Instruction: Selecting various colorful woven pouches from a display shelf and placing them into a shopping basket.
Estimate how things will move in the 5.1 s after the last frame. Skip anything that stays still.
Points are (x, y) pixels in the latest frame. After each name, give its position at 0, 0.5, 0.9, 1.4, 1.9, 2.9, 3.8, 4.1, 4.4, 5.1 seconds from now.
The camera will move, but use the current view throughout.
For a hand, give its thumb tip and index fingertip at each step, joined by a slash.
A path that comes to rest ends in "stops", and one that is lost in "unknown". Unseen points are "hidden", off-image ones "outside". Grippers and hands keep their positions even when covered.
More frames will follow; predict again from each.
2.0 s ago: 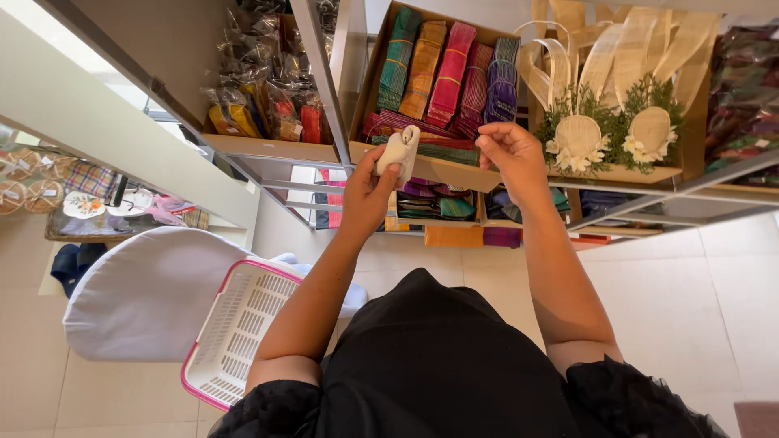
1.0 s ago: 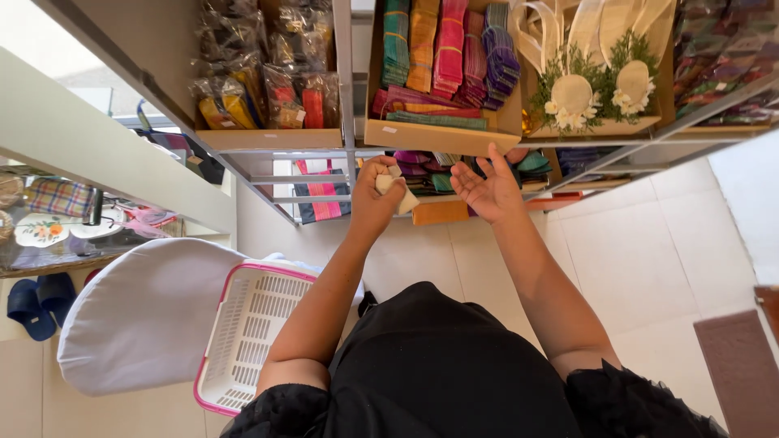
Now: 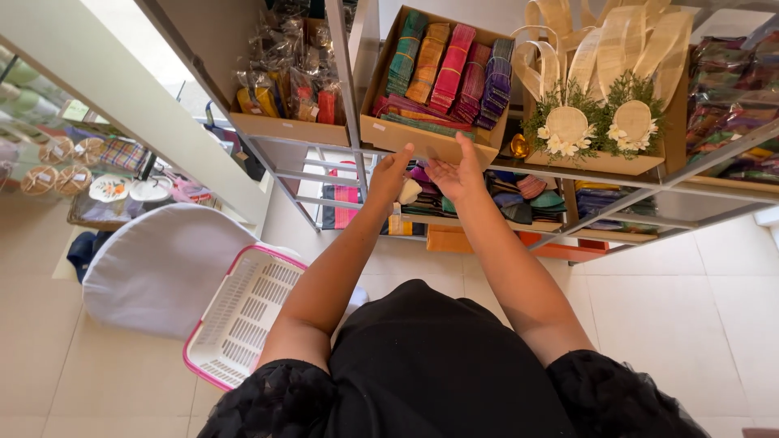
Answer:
cream cloth: (409, 190) (409, 211) (408, 231) (379, 307) (368, 373) (272, 376) (272, 373) (290, 356) (298, 323) (300, 289)
cardboard box of bundled woven strips: (441, 85) (451, 105) (446, 138) (388, 268) (363, 362) (237, 343) (243, 321) (267, 297) (278, 266) (285, 258)
left hand: (410, 147)/(409, 164) (401, 167)/(390, 179) (398, 185)/(392, 200) (382, 275)/(379, 283) (367, 342)/(366, 349) (270, 352)/(275, 363) (272, 352)/(276, 362) (286, 334)/(290, 343) (295, 303)/(298, 312) (297, 269)/(300, 278)
right hand: (460, 129)/(449, 158) (462, 163)/(449, 179) (458, 198)/(448, 205) (431, 301)/(428, 297) (417, 365)/(415, 360) (318, 360)/(321, 358) (314, 359)/(317, 361) (328, 340)/(331, 344) (333, 308)/(335, 315) (336, 280)/(335, 285)

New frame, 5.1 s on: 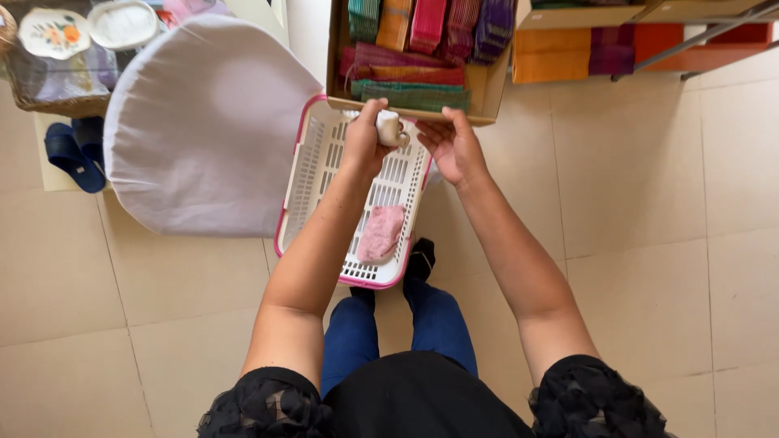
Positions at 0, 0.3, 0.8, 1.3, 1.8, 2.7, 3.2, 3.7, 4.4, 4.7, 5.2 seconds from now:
cream cloth: (389, 128) (388, 112) (382, 71) (382, 36) (383, 38) (390, 206) (396, 242) (389, 214) (375, 122) (371, 116) (366, 110)
cardboard box of bundled woven strips: (420, 36) (418, 37) (405, 21) outside outside (412, 98) (414, 145) (402, 122) (394, 44) (389, 38) (381, 30)
left hand: (382, 96)/(385, 112) (376, 86)/(389, 90) (367, 47)/(381, 55) (365, 8)/(381, 19) (367, 11)/(380, 21) (383, 182)/(382, 190) (390, 220)/(390, 229) (382, 192)/(388, 202) (369, 100)/(374, 111) (367, 95)/(371, 106) (360, 91)/(365, 101)
right hand: (447, 105)/(440, 117) (449, 93)/(435, 94) (432, 48)/(422, 53) (432, 8)/(419, 22) (433, 11)/(423, 21) (434, 184)/(436, 190) (437, 220)/(438, 224) (429, 189)/(429, 194) (415, 101)/(417, 116) (409, 94)/(408, 106) (402, 90)/(406, 100)

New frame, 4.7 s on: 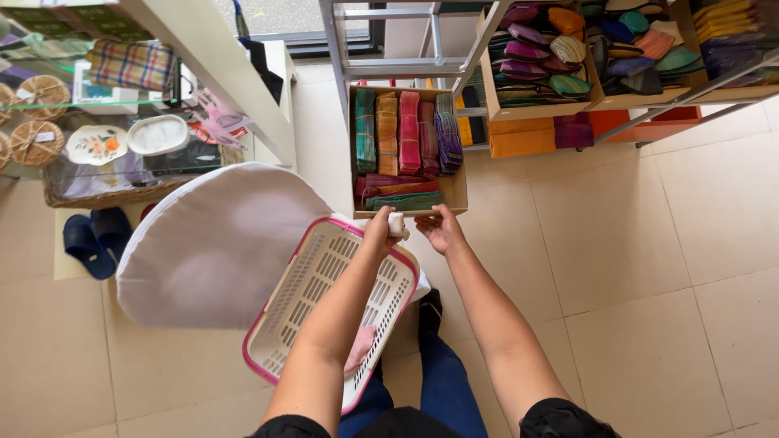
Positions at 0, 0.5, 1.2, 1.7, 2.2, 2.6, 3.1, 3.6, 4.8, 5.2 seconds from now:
cream cloth: (397, 225) (391, 220) (389, 157) (393, 133) (395, 138) (398, 184) (370, 297) (403, 347) outside outside
cardboard box of bundled woven strips: (407, 151) (399, 145) (399, 93) (400, 71) (398, 68) (390, 80) stops
left hand: (393, 206)/(396, 216) (385, 202)/(389, 210) (383, 142)/(389, 150) (383, 116)/(387, 128) (383, 113)/(392, 131) (385, 160)/(395, 168) (354, 270)/(377, 268) (389, 337)/(398, 314) outside/(523, 425) outside
right hand: (433, 203)/(429, 211) (425, 199)/(429, 207) (421, 138)/(425, 149) (423, 114)/(426, 127) (427, 112)/(426, 127) (435, 148)/(421, 156) (442, 260)/(424, 259) (445, 351)/(434, 332) (563, 420)/(554, 421) outside/(503, 425)

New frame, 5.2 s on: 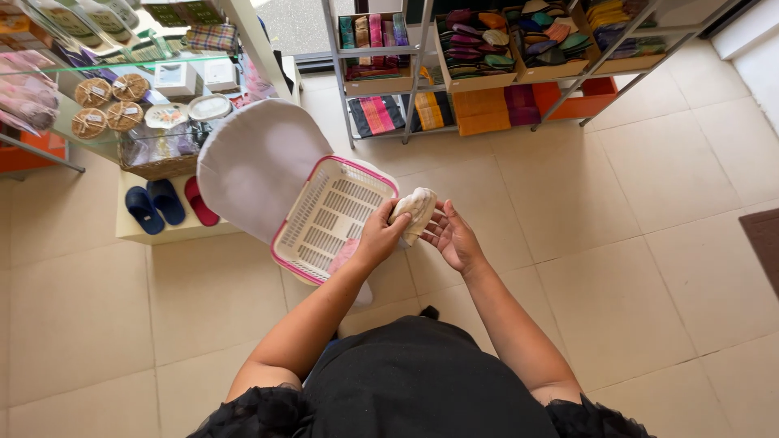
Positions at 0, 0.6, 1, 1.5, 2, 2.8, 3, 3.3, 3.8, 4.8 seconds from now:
cream cloth: (415, 212) (323, 221) (331, 218) (322, 207) (283, 199) (313, 169) (341, 162) (401, 156) (432, 130) (448, 107)
left hand: (407, 216)/(408, 202) (311, 229)/(312, 215) (292, 210)/(296, 199) (267, 191)/(274, 180) (215, 154)/(222, 145) (238, 118)/(248, 112) (272, 114)/(281, 107) (333, 104)/(339, 98) (364, 87)/(369, 80) (401, 70)/(406, 64)
right hand: (450, 199)/(434, 201) (323, 225)/(330, 219) (336, 218)/(343, 213) (327, 209)/(333, 204) (286, 203)/(295, 196) (317, 174)/(326, 168) (344, 166)/(352, 158) (405, 159)/(412, 153) (437, 132)/(445, 128) (452, 106)/(459, 106)

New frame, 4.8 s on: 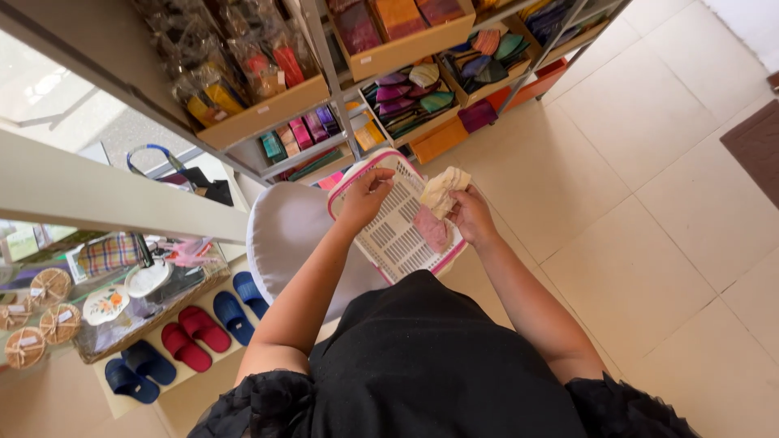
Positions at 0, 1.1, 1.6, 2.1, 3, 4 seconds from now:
cream cloth: (444, 191) (521, 158) (561, 143) (597, 113) (544, 58) (474, 157)
left hand: (391, 186)/(393, 175) (506, 169)/(514, 167) (547, 152)/(539, 147) (602, 101)/(588, 100) (549, 54)/(539, 49) (480, 159)/(464, 157)
right hand: (450, 190)/(454, 185) (527, 161)/(523, 150) (568, 142)/(569, 139) (600, 119)/(596, 106) (550, 54)/(540, 59) (473, 141)/(475, 152)

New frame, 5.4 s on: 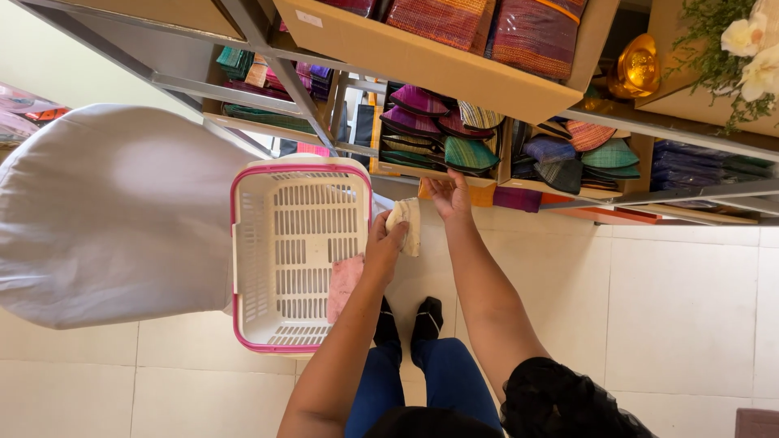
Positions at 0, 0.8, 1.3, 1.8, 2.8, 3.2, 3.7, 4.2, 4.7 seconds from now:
cream cloth: (405, 225) (377, 236) hidden hidden (424, 310) (429, 233) (470, 167) (520, 184) (479, 152)
cardboard box of colorful woven pouches: (441, 134) (510, 244) (525, 350) (544, 370) (576, 118) outside outside outside outside
left hand: (409, 224)/(402, 211) (376, 241)/(363, 193) (420, 300)/(402, 261) (383, 407)/(359, 341) (430, 270)/(363, 226) (442, 195)/(372, 159) (494, 131)/(415, 90) (546, 167)/(485, 88) (483, 155)/(453, 100)
right hand: (448, 168)/(452, 174) (571, 321)/(559, 313) (691, 379)/(656, 361) (764, 368)/(676, 334) (629, 406)/(684, 286) (681, 199)/(687, 137) (737, 29)/(693, 23) outside outside

